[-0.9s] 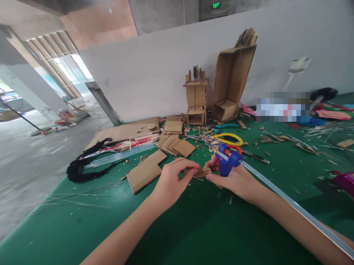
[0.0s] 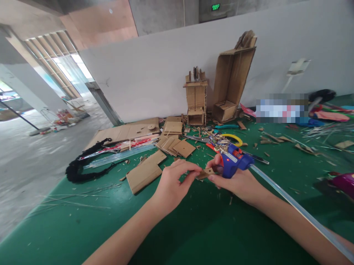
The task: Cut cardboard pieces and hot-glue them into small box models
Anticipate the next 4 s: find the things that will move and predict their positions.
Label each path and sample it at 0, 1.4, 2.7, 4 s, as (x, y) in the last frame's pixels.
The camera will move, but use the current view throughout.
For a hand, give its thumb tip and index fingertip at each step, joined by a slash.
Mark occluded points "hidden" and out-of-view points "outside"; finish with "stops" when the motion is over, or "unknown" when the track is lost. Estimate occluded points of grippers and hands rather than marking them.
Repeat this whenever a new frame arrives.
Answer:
blue hot glue gun: (232, 160) (233, 165) (222, 176) (226, 164)
small cardboard tab with hole: (205, 174) (196, 167) (184, 156) (202, 172)
left hand: (196, 170)/(201, 172) (194, 170)/(196, 167) (185, 159)/(184, 159) (204, 177)/(202, 163)
right hand: (209, 176)/(213, 165) (210, 169)/(212, 167) (210, 188)/(226, 189) (207, 168)/(206, 165)

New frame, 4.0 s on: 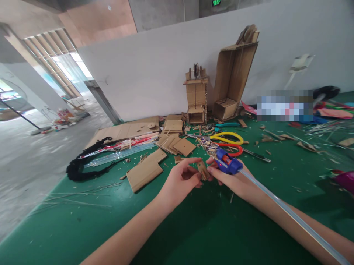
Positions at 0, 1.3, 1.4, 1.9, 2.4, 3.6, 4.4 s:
blue hot glue gun: (227, 162) (227, 158) (227, 157) (238, 160) (219, 173) (219, 174) (215, 179)
small cardboard tab with hole: (203, 171) (201, 171) (201, 171) (187, 155) (183, 154) (183, 154) (183, 157)
left hand: (205, 175)/(202, 162) (206, 176)/(198, 167) (206, 176)/(198, 167) (189, 160)/(181, 155) (185, 158)/(179, 153) (184, 157)/(178, 152) (183, 161)/(181, 156)
right hand: (207, 166)/(206, 164) (207, 168)/(209, 161) (207, 168)/(209, 161) (219, 162)/(220, 163) (209, 177)/(219, 180) (209, 177)/(218, 181) (206, 183)/(215, 185)

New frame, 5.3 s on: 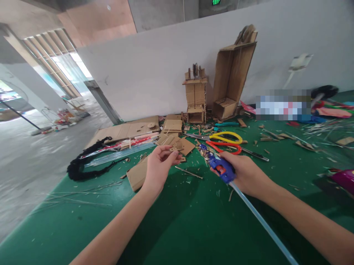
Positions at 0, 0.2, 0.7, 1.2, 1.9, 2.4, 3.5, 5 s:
blue hot glue gun: (215, 163) (216, 161) (233, 165) stops
small cardboard tab with hole: (174, 150) (171, 149) (184, 156) (184, 156) (187, 155) (189, 165) (187, 151) (185, 155)
small cardboard tab with hole: (182, 160) (182, 160) (182, 160) (182, 160) (182, 160) (179, 159) (169, 149) (176, 151)
left hand: (180, 151)/(172, 148) (177, 150)/(170, 147) (186, 158)/(181, 152) (186, 160)/(181, 153) (180, 161)/(174, 144) (174, 163)/(178, 153) (170, 146)/(166, 143) (183, 156)/(183, 153)

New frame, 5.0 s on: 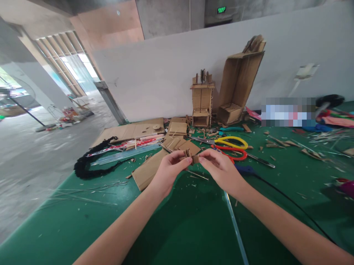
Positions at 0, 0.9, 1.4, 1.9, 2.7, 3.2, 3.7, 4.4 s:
small cardboard tab with hole: (195, 158) (194, 159) (193, 158) (166, 156) (133, 153) (135, 152) (136, 153) (142, 126)
small cardboard tab with hole: (187, 154) (187, 154) (188, 154) (162, 153) (132, 152) (133, 151) (134, 153) (140, 126)
right hand: (199, 158)/(197, 160) (198, 160)/(196, 161) (198, 161)/(196, 162) (202, 165)/(199, 158) (198, 177)/(190, 167) stops

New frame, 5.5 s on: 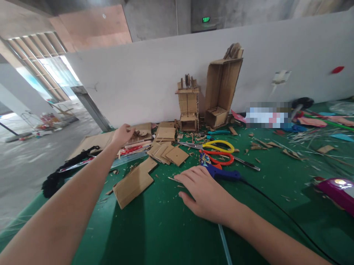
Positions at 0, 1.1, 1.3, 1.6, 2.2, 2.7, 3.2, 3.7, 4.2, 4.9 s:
blue hot glue gun: (217, 172) (217, 172) (217, 172) (207, 174) (226, 164) (224, 166) (233, 159) (232, 159) (224, 163) (222, 165)
cardboard square with hole: (177, 155) (177, 155) (177, 155) (177, 155) (177, 155) (173, 151) (195, 201) (178, 159) stops
cardboard square with hole: (168, 152) hidden hidden (165, 150) (189, 203) (183, 185) (183, 185) (190, 179) (190, 188) (186, 183)
left hand: (136, 129)/(131, 127) (173, 156)/(166, 152) (176, 157)/(169, 150) (168, 151)/(165, 147) (194, 204)/(191, 187) (175, 155)/(168, 149) (191, 191)/(193, 184) (188, 176)/(185, 159) (181, 199)/(191, 189) (178, 195)/(191, 182)
right hand: (182, 192)/(174, 180) (237, 182)/(220, 166) (232, 179)/(216, 165) (218, 175)/(210, 162) (209, 165)/(211, 170) (207, 167)/(208, 169) (212, 159)/(211, 164) (213, 160)/(214, 163) (208, 163)/(209, 167) (208, 166)/(208, 171)

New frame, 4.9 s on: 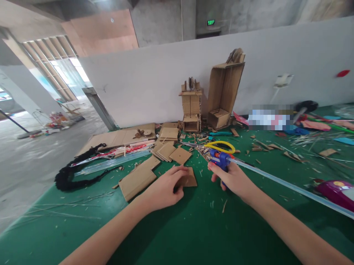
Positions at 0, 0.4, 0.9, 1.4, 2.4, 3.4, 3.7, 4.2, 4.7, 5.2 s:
blue hot glue gun: (220, 160) (230, 155) (227, 154) (227, 155) (219, 164) (222, 166) (222, 167) (223, 168) (222, 173) (223, 173)
cardboard square with hole: (188, 177) (202, 162) (198, 160) stops
plain cardboard square: (167, 151) (167, 151) (166, 151) (177, 170) (184, 179) stops
plain cardboard square: (160, 150) (160, 150) hidden hidden (164, 152) (168, 164) (167, 163) (170, 168) (172, 171) (173, 172)
left hand: (180, 190)/(192, 178) (199, 164)/(198, 162) (164, 149)/(161, 151) (173, 160)/(173, 159) (168, 155)/(161, 150) (169, 163)/(169, 156) (169, 164)/(164, 153) (172, 166)/(166, 156) (172, 165)/(173, 156) (172, 167)/(175, 160)
right hand: (209, 163)/(209, 169) (215, 155)/(215, 160) (215, 157)/(216, 161) (214, 158)/(216, 164) (210, 170)/(215, 179) (207, 170)/(206, 180) (208, 171)/(207, 181) (209, 173)/(209, 184) (208, 177)/(209, 186) (208, 179)/(210, 187)

